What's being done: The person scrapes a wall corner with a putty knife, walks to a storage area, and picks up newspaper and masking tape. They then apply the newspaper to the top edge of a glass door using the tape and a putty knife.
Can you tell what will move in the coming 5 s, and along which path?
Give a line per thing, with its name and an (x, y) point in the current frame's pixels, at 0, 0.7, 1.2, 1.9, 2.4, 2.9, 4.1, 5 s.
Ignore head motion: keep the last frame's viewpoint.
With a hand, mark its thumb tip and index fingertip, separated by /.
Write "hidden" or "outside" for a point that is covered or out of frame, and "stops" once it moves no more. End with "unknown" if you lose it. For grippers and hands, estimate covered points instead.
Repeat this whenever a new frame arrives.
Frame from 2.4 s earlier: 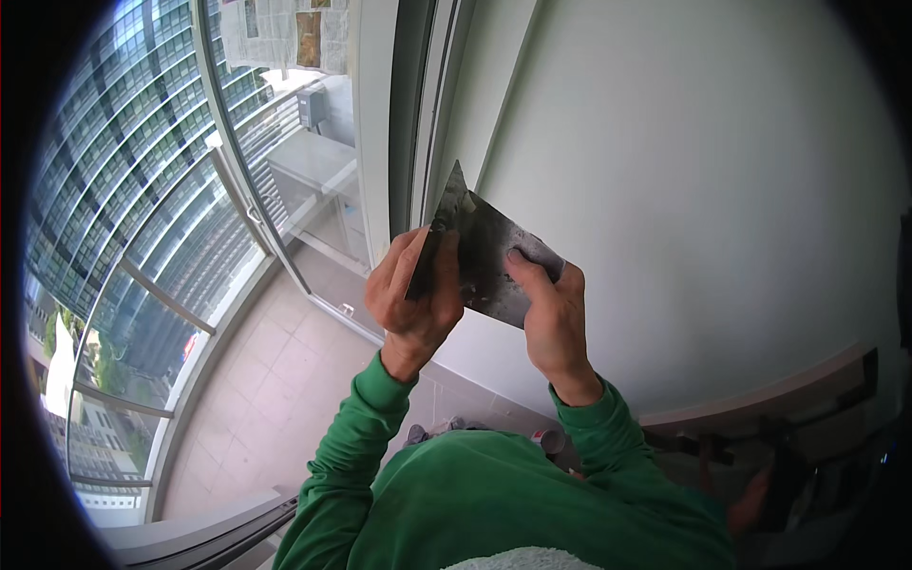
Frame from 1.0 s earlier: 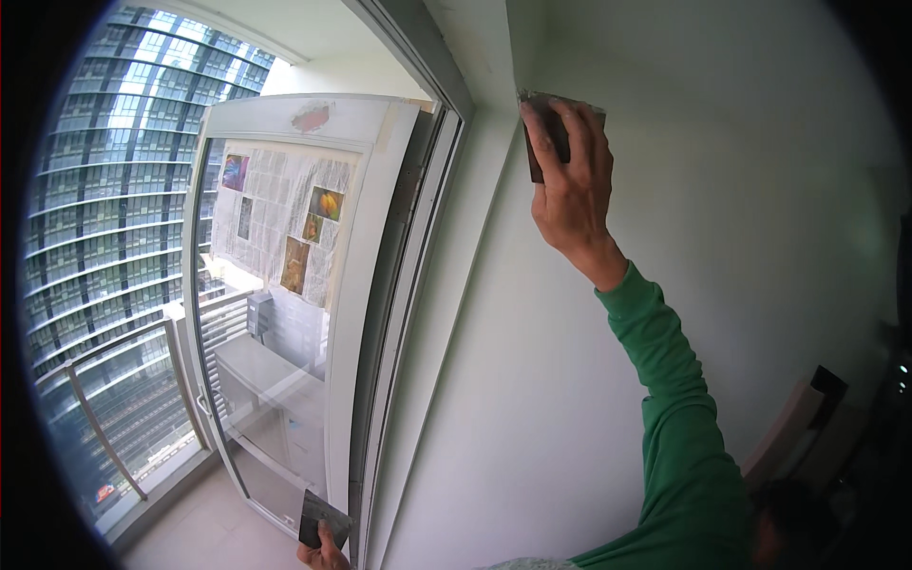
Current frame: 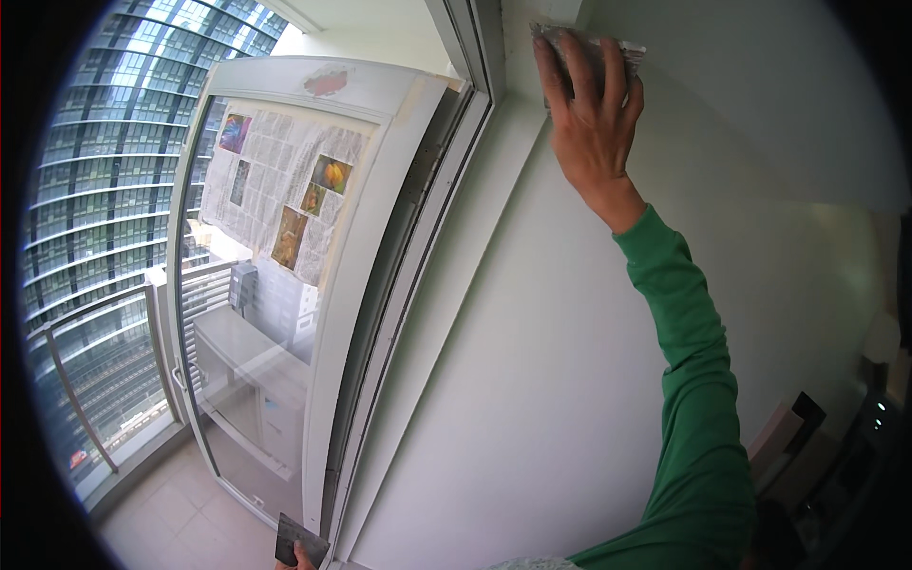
metal putty blade with putty on its edge: (586, 66) (583, 51) (581, 85) (566, 93) (573, 95) (565, 47) (576, 86) (487, 153)
gray stained metal putty blade: (299, 543) (301, 545) (305, 547) (301, 558) (304, 549) (300, 550) (283, 562) (252, 531)
left hand: (295, 549)/(298, 546) (297, 548)/(305, 557) (302, 550)/(308, 558) (298, 564)/(301, 561) (299, 556)/(294, 549) (294, 552)/(279, 543) (281, 563)/outside (252, 536)/(249, 533)
right hand: (568, 89)/(547, 51) (569, 74)/(543, 39) (563, 106)/(545, 72) (551, 118)/(536, 88) (564, 114)/(543, 85) (548, 71)/(526, 34) (561, 111)/(537, 73) (506, 169)/(518, 108)

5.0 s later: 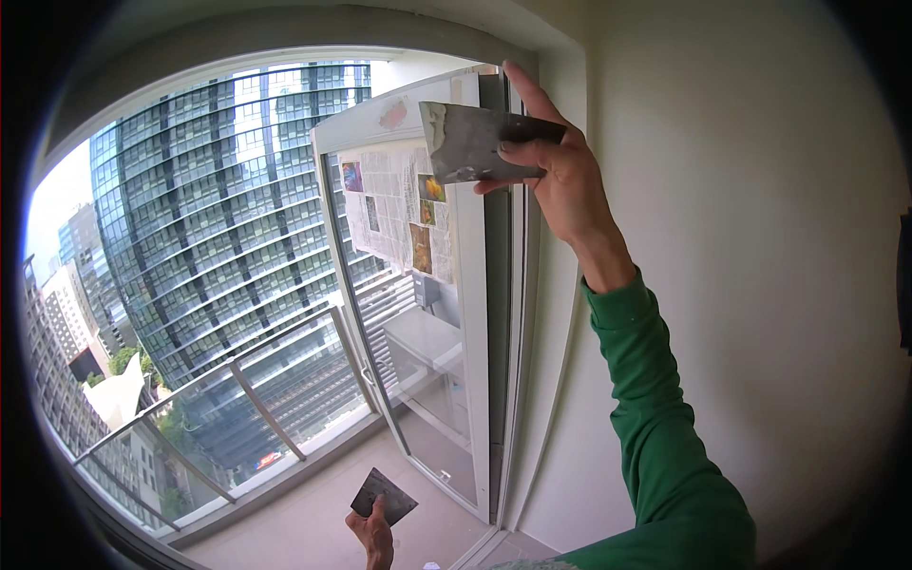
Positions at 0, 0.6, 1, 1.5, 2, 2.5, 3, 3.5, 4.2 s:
metal putty blade with putty on its edge: (487, 144) (392, 78) (313, 79) (440, 495) (615, 462) (685, 506) outside outside outside
gray stained metal putty blade: (383, 497) (346, 546) (352, 548) (358, 486) (540, 431) (659, 478) (677, 499) (673, 507) (682, 554)
strip of used masking tape: hidden hidden hidden (392, 543) (536, 490) (627, 521) (644, 547) (634, 555) (650, 568)
left hand: (381, 501)/(381, 499) (342, 548)/(338, 547) (344, 550)/(340, 550) (345, 487)/(352, 488) (529, 421)/(538, 425) (658, 472)/(663, 473) (677, 490)/(674, 495) (675, 496)/(673, 501) (677, 558)/(673, 560)
right hand: (506, 154)/(507, 78) (417, 71)/(436, 29) (333, 73)/(349, 27) (451, 493)/(418, 421) (615, 473)/(611, 448) (676, 511)/(687, 488) outside outside outside

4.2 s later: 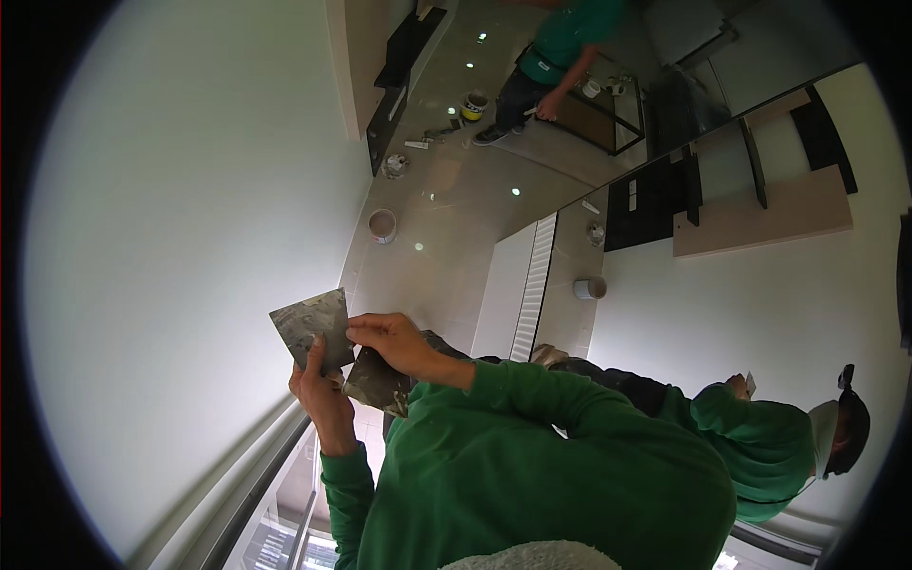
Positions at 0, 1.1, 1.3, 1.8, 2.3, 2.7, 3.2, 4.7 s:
metal putty blade with putty on its edge: (378, 382) (411, 324) (428, 318) (425, 316) (427, 311) (427, 310) (471, 259) (420, 320)
gray stained metal putty blade: (314, 331) (369, 281) (387, 276) (386, 278) (389, 273) (388, 275) (438, 211) (372, 287)
left hand: (318, 340)/(321, 340) (326, 428)/(329, 430) (332, 448)/(334, 451) (317, 430)/(319, 427) (332, 443)/(334, 437) (331, 437)/(330, 432) (338, 438)/(338, 432) (382, 442)/(382, 430)
right hand: (351, 334)/(343, 329) (407, 277)/(399, 280) (423, 274)/(414, 277) (421, 278)/(413, 279) (423, 274)/(415, 276) (422, 274)/(415, 277) (476, 221)/(468, 219) (410, 278)/(404, 283)

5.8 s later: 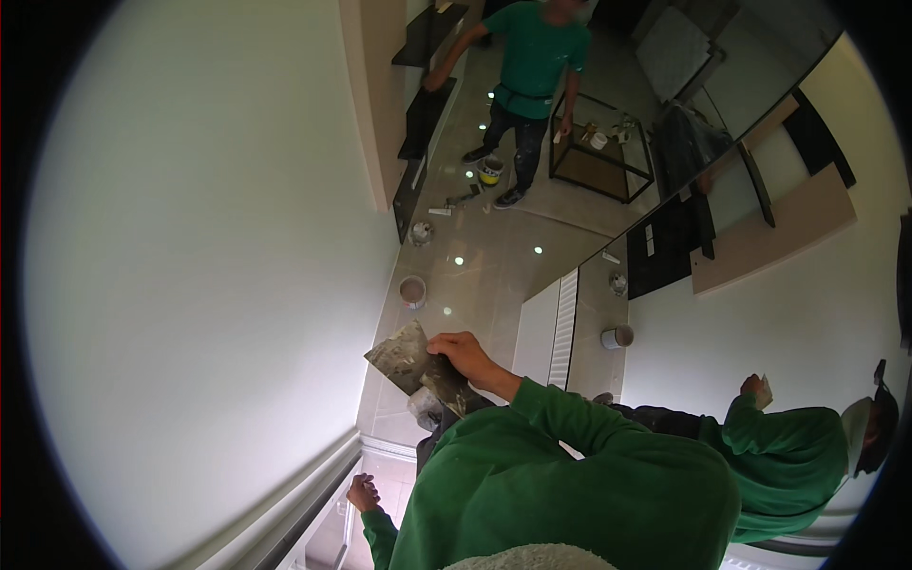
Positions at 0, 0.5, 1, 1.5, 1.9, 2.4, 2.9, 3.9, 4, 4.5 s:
metal putty blade with putty on its edge: (445, 382) (444, 399) (438, 428) (471, 388) (462, 310) (476, 269) (505, 251) (508, 301) (507, 301) (499, 278)
gray stained metal putty blade: (400, 356) (391, 378) (383, 416) (376, 431) (376, 431) (424, 427) (454, 411) hidden hidden hidden
strip of used masking tape: hidden (388, 463) (400, 461) (406, 451) (409, 445) (456, 426) hidden hidden hidden hidden
left hand: (364, 478)/(369, 476) (380, 452)/(380, 434) (391, 442)/(393, 433) (386, 447)/(388, 442) (391, 440)/(388, 436) (437, 425)/(438, 424) (464, 409)/(465, 412) (461, 368)/(469, 372) (458, 360)/(464, 366) (436, 303)/(433, 312)
right hand: (431, 348)/(426, 352) (420, 365)/(417, 370) (407, 399)/(405, 404) (438, 372)/(435, 377) (437, 309)/(436, 313) (457, 272)/(455, 275) (488, 262)/(491, 265) (491, 302)/(493, 295) (495, 300)/(494, 294) (496, 273)/(499, 274)

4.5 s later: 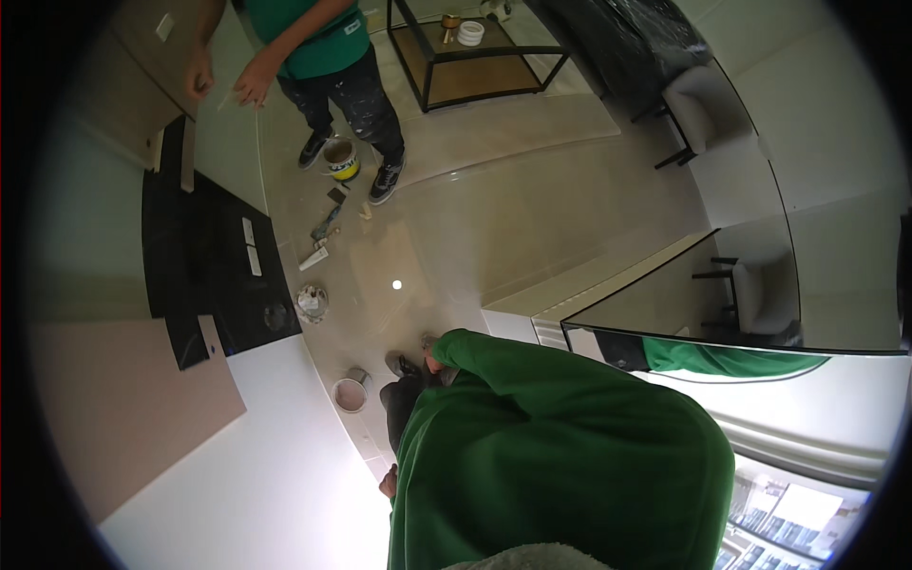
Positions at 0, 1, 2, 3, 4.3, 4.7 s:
metal putty blade with putty on its edge: (445, 375) (531, 250) (569, 187) (528, 191) (573, 168) (578, 133)
left hand: (395, 461)/(398, 464) (322, 245)/(322, 241) (435, 33)/(432, 38) (378, 92)/(378, 95) (389, 60)/(387, 63) (379, 45)/(379, 48)
right hand: (437, 374)/(440, 363) (527, 219)/(522, 234) (565, 163)/(557, 179) (540, 173)/(535, 183) (569, 149)/(558, 159) (574, 116)/(564, 126)

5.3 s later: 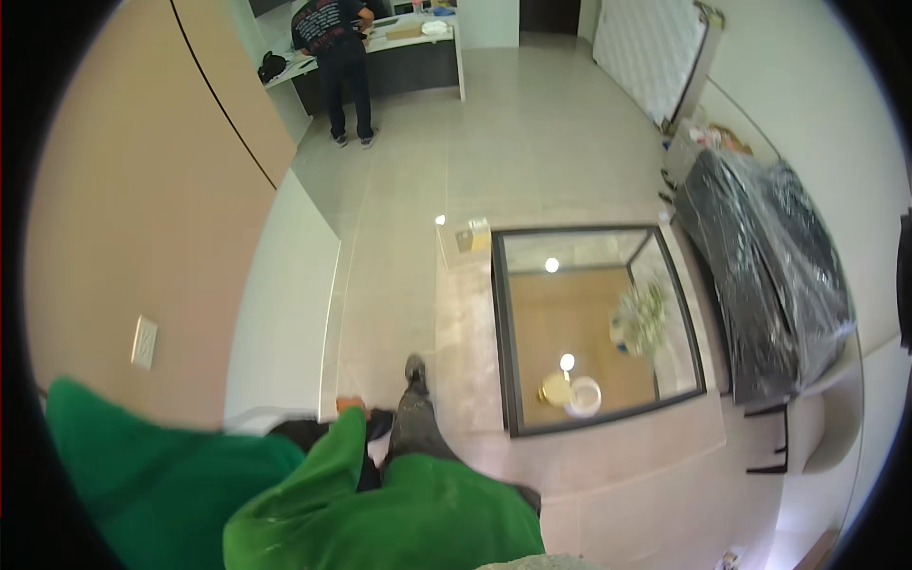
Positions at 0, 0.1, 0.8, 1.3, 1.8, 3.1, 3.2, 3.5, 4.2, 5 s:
metal putty blade with putty on its edge: (580, 481) (570, 462) (483, 310) (467, 131) (484, 95) (558, 56) (557, 54) (525, 23) (510, 16) (443, 6)
left hand: (359, 395)/(360, 403) (366, 398)/(367, 401) (309, 279)/(312, 281) (334, 213)/(331, 218) (388, 90)/(387, 94) (440, 38)/(433, 40) (440, 38)/(433, 40) (429, 34)/(427, 36) (455, 15)/(455, 14) (454, 29)/(455, 28)
right hand: (586, 549)/(569, 552) (587, 530)/(572, 535) (487, 289)/(472, 295) (464, 121)/(458, 129) (487, 90)/(479, 94) (555, 57)/(553, 55) (555, 56)/(553, 54) (522, 20)/(522, 23) (505, 17)/(504, 17) (436, 7)/(437, 10)

